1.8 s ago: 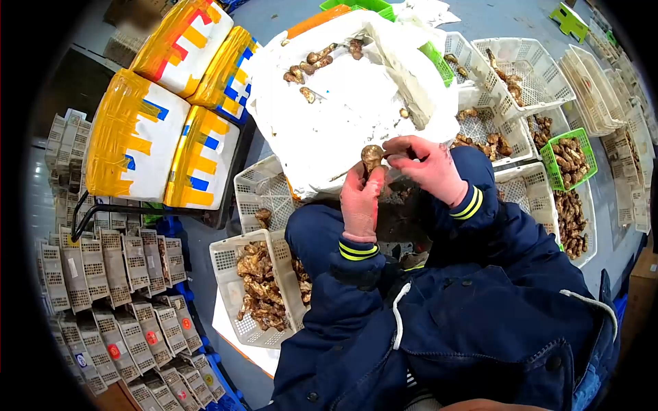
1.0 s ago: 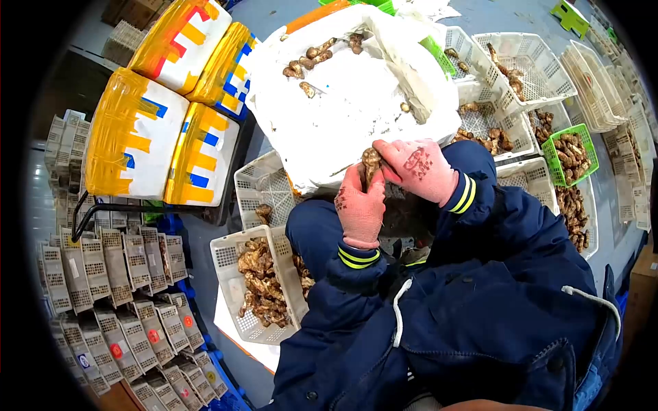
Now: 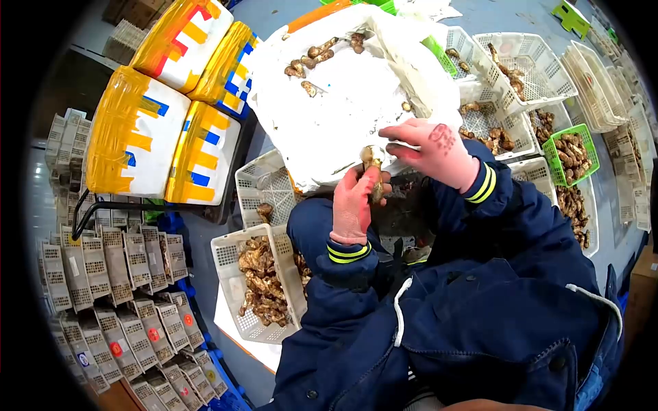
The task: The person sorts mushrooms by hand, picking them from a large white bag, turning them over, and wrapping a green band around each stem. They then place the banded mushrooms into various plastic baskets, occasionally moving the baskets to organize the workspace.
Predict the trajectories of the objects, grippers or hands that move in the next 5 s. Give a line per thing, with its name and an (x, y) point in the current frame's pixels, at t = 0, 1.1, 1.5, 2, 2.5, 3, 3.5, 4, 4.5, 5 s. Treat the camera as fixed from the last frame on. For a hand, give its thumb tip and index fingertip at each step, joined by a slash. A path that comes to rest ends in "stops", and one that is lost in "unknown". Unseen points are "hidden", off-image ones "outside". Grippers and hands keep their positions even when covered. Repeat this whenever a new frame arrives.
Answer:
brown mushroom: (372, 170) (368, 156) (450, 100) (445, 56) hidden hidden hidden hidden hidden hidden
foam box lined with white bag: (347, 98) (347, 98) (347, 98) (347, 98) (351, 101) (357, 113) (356, 111) (353, 108) (337, 88) (350, 89)
large thick-stemmed mushroom: hidden hidden hidden hidden hidden hidden hidden (318, 52) (323, 37) (314, 71)
left hand: (372, 164)/(376, 162) (363, 159)/(371, 144) (356, 164)/(370, 155) (317, 103)/(326, 108) (279, 98)/(268, 103) (287, 107)/(273, 119) (288, 112)/(272, 121) (286, 107)/(270, 117) (274, 82)/(258, 86) (313, 66)/(330, 65)
right hand: (397, 151)/(392, 138) (404, 160)/(390, 133) (457, 111)/(443, 92) (440, 53)/(445, 45) outside (372, 19)/(374, 25) (373, 13)/(375, 18) (326, 44)/(329, 44) (328, 32)/(335, 38) (339, 58)/(333, 68)

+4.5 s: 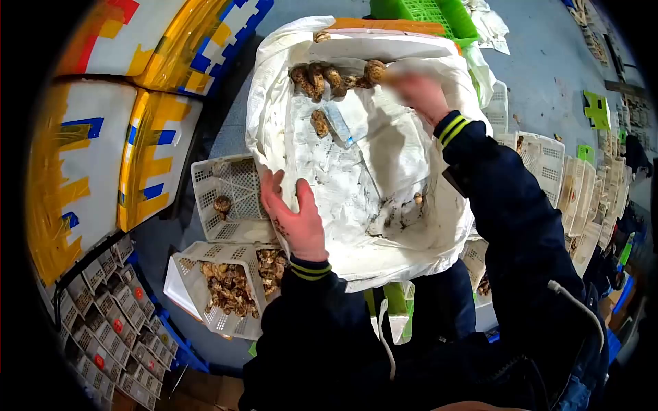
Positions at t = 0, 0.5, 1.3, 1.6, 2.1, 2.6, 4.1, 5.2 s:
foam box lined with white bag: (362, 152) (374, 166) stops
large thick-stemmed mushroom: (382, 74) (378, 239) (407, 337) (407, 329) (488, 294) (509, 255) hidden hidden
white plastic basket: hidden hidden hidden hidden (465, 380) (465, 380) (474, 381) (466, 285)
left hand: (302, 181)/(271, 170) (383, 247)/(396, 226) (400, 351)/(407, 332) (407, 321)/(414, 308) (474, 321)/(477, 302) (472, 314)/(470, 300) (461, 371)/(466, 359) (442, 284)/(438, 274)
right hand: (396, 77)/(397, 83) (416, 250)/(397, 233) (404, 337)/(411, 330) (417, 334)/(430, 322) (483, 305)/(480, 296) (514, 259)/(512, 254) (450, 375)/(452, 376) (510, 262)/(505, 265)

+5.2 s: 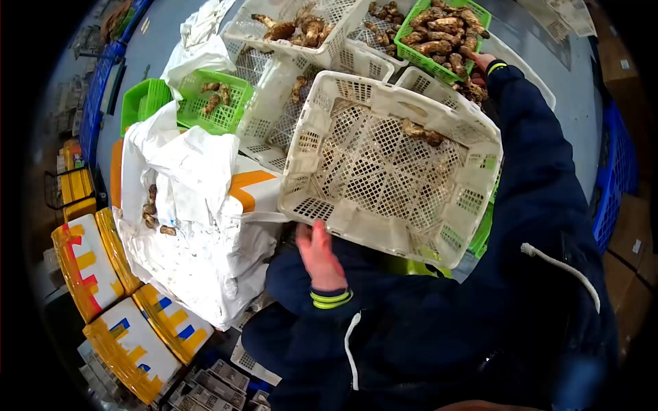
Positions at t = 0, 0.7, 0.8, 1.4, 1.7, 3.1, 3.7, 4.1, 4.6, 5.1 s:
green plastic basket: (442, 36) (452, 32) (464, 31) (379, 201) (364, 201) (369, 222) (384, 262) (396, 218) (433, 226) (242, 170)
left hand: (318, 219)/(313, 212) (321, 217)/(326, 204) (332, 217)/(337, 202) (328, 224)/(349, 210) (349, 224)/(345, 214) (400, 228)/(394, 216) (437, 272)/(432, 257) (425, 204)/(418, 194) (377, 201)/(379, 192) (225, 227)/(209, 205)
right hand: (469, 48)/(471, 60) (488, 50)/(488, 50) (503, 56)/(498, 49) (438, 194)/(426, 178) (417, 200)/(410, 195) (411, 135)/(415, 127) (426, 133)/(428, 115) (474, 130)/(466, 128) (493, 111)/(481, 110) (454, 60)/(454, 64)

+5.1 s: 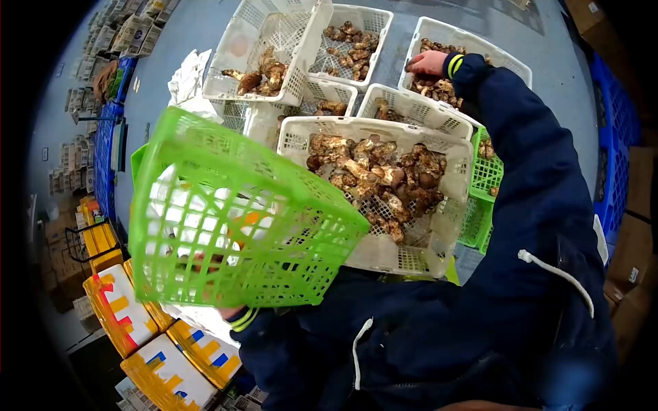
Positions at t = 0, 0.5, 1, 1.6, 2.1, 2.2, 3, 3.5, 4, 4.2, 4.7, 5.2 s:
green plastic basket: (234, 216) (207, 206) (302, 168) (341, 208) (309, 217) (316, 224) (159, 332) (187, 298) (194, 269) (206, 254) (216, 251) (227, 241)
white plastic basket: (378, 193) (378, 193) (378, 193) (378, 193) (393, 191) (395, 187) (382, 152) (558, 75) (560, 126) (556, 123) (538, 110) (533, 107)
slender brown mushroom: hidden hidden (387, 79) (357, 206) (309, 221) (305, 219) hidden hidden hidden hidden hidden hidden
left hand: (226, 264)/(210, 248) (189, 271)/(184, 259) (313, 222)/(305, 209) (374, 240)/(375, 233) (344, 240)/(341, 232) (347, 241)/(340, 229) (213, 382)/(190, 377) (205, 350)/(184, 338) (207, 320)/(188, 310) (215, 305)/(195, 294) (223, 304)/(202, 292) (235, 297)/(212, 286)
right hand: (404, 68)/(405, 72) (380, 114)/(378, 114) (396, 61)/(389, 60) (445, 144)/(445, 118) (463, 196)/(462, 180) (470, 211)/(478, 190) (476, 232)/(473, 225) (575, 131)/(569, 129) (556, 142)/(550, 144) (546, 138)/(541, 138) (524, 130)/(521, 133) (513, 128)/(507, 129)

